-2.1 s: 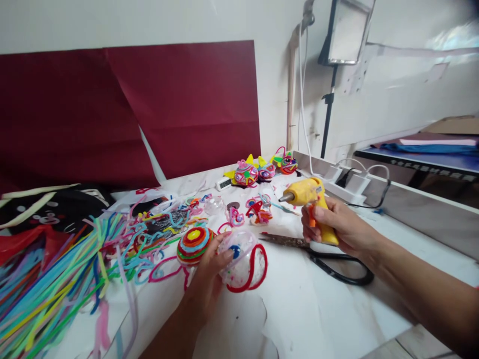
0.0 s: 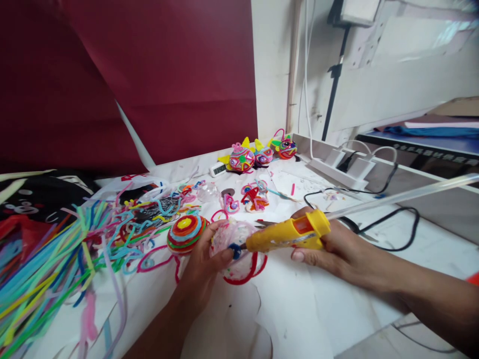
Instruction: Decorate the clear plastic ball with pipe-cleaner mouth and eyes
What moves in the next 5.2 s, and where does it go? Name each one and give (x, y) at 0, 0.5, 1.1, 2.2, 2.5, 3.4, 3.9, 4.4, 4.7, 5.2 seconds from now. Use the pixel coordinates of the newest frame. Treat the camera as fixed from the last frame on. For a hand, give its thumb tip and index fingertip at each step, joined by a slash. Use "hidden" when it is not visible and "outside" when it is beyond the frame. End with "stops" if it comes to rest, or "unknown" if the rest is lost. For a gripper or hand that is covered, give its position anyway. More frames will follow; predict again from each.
yellow hot glue gun: (295, 231) (295, 231) (296, 232) (289, 220) (290, 215) (284, 215) (298, 223) stops
clear plastic ball with red pipe-cleaner mouth: (237, 251) (237, 251) (236, 252) (234, 252) (235, 252) (236, 254) (233, 255) (233, 259) (239, 258) (243, 260)
blue pipe-cleaner eye: (235, 250) (234, 250) (234, 251) (231, 250) (232, 249) (234, 249) (240, 253) (240, 259) (246, 260) (249, 260)
left hand: (234, 247)/(228, 221) (234, 245)/(226, 221) (233, 245)/(225, 221) (231, 245)/(223, 222) (231, 245)/(223, 222) (232, 246)/(222, 221) (239, 254)/(223, 223) (241, 256)/(226, 226) (246, 257)/(231, 228) (246, 254)/(234, 232)
right hand: (293, 254)/(287, 248) (292, 255)/(288, 249) (291, 255)/(290, 249) (292, 248)/(301, 249) (299, 237)/(303, 238) (288, 222)/(294, 209) (243, 280)/(243, 230) (239, 280)/(247, 230) (245, 276)/(252, 230) (247, 272)/(253, 229)

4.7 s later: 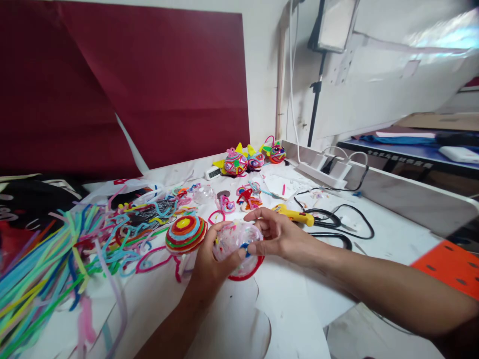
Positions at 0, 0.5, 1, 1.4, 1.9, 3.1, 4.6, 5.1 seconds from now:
clear plastic ball with red pipe-cleaner mouth: (239, 248) (242, 251) (242, 251) (241, 251) (241, 252) (241, 252) (243, 258) (248, 265)
blue pipe-cleaner eye: (245, 249) (247, 250) (247, 250) (248, 251) (248, 250) (247, 251) (245, 241) (251, 239)
left hand: (246, 246)/(229, 224) (245, 244)/(232, 227) (245, 245)/(232, 229) (245, 244)/(231, 229) (244, 245)/(230, 230) (242, 242)/(229, 229) (227, 232)/(232, 236) (225, 233)/(229, 243)
right hand: (246, 259)/(249, 223) (248, 257)/(250, 223) (248, 258)/(250, 224) (248, 255)/(248, 225) (246, 260)/(248, 225) (246, 256)/(248, 225) (257, 269)/(252, 240) (262, 227)/(257, 222)

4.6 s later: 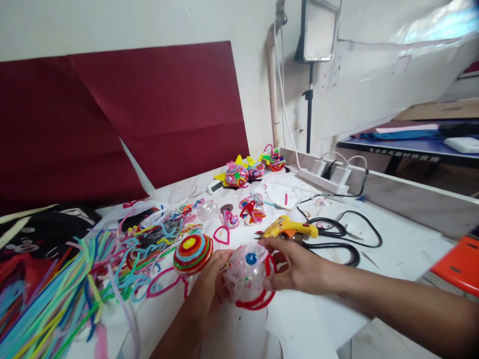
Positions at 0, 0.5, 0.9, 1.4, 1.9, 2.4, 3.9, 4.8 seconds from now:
clear plastic ball with red pipe-cleaner mouth: (250, 275) (256, 283) stops
blue pipe-cleaner eye: hidden hidden hidden (239, 196) (220, 231) (229, 247) (239, 252) (241, 258)
small pink pipe-cleaner ring: hidden hidden hidden (237, 198) (221, 228) (232, 248) (234, 250) (235, 251)
left hand: (231, 252)/(237, 254) (230, 252)/(236, 260) (227, 252)/(230, 253) (223, 251)/(226, 249) (217, 245)/(218, 242) (229, 254)/(229, 253) (234, 261)/(232, 258) (232, 260)/(236, 263)
right hand: (263, 289)/(257, 257) (265, 244)/(261, 238) (239, 203)/(237, 200) (234, 195)/(234, 193) (216, 232)/(222, 229) (227, 246)/(233, 240) (242, 256)/(247, 261) (238, 265)/(241, 264)

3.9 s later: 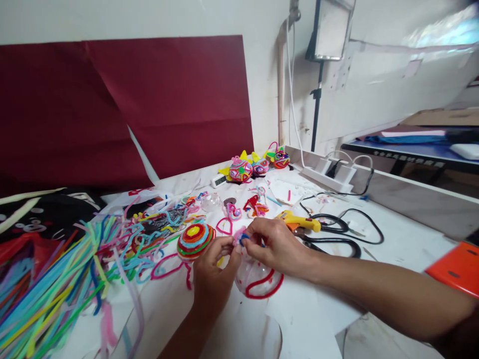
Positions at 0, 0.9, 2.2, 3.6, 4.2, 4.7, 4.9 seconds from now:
left hand: (239, 247)/(236, 244) (237, 246)/(240, 249) (222, 233)/(220, 229) (235, 241)/(233, 248) (234, 240)/(231, 239) (235, 242)/(234, 241) (237, 243)/(235, 242)
right hand: (246, 243)/(251, 247) (243, 250)/(245, 251) (240, 236)/(240, 236) (239, 247)/(243, 252) (237, 244)/(243, 245) (237, 248)/(244, 241) (240, 249)/(243, 241)

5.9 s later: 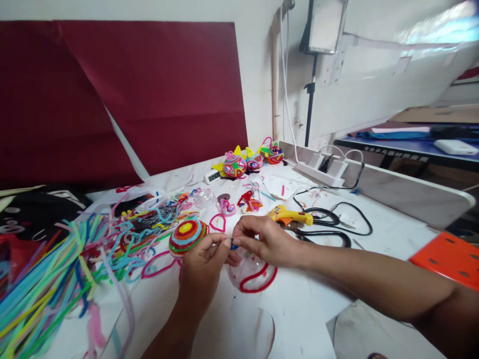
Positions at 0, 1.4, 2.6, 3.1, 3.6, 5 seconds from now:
clear plastic ball with red pipe-cleaner mouth: (251, 268) (251, 268) (251, 268) (251, 268) (251, 268) (253, 259)
blue pipe-cleaner eye: (234, 244) (231, 238) (233, 239) (231, 233) (229, 233) (279, 256)
left hand: (231, 240)/(231, 242) (226, 238)/(227, 239) (229, 239)/(230, 242) (221, 233)/(224, 232) (231, 238)/(228, 243) (254, 280)/(239, 252)
right hand: (232, 243)/(237, 243) (230, 240)/(237, 241) (236, 239)/(241, 242) (230, 236)/(238, 235) (230, 237)/(235, 233) (281, 255)/(284, 260)

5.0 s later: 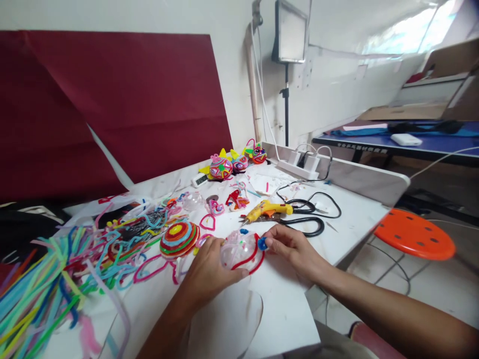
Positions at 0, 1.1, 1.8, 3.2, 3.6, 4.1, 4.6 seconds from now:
clear plastic ball with red pipe-cleaner mouth: (242, 251) (246, 244) (246, 246) (238, 230) (239, 229) (238, 229) (234, 232)
blue pipe-cleaner eye: (244, 231) (255, 232) (259, 236) (253, 219) (252, 217) (251, 217) (247, 219)
blue pipe-cleaner eye: (262, 243) (270, 256) (271, 258) (234, 244) (233, 243) (230, 240) (220, 243)
left hand: (243, 269)/(228, 247) (235, 254)/(229, 229) (228, 243)/(228, 226) (226, 233)/(228, 228) (232, 238)/(227, 226) (237, 242)/(226, 221) (222, 241)/(219, 216)
right hand: (263, 241)/(267, 247) (276, 254)/(271, 258) (278, 257)/(271, 259) (241, 245)/(239, 250) (241, 245)/(239, 250) (237, 246)/(238, 248) (260, 226)/(257, 217)

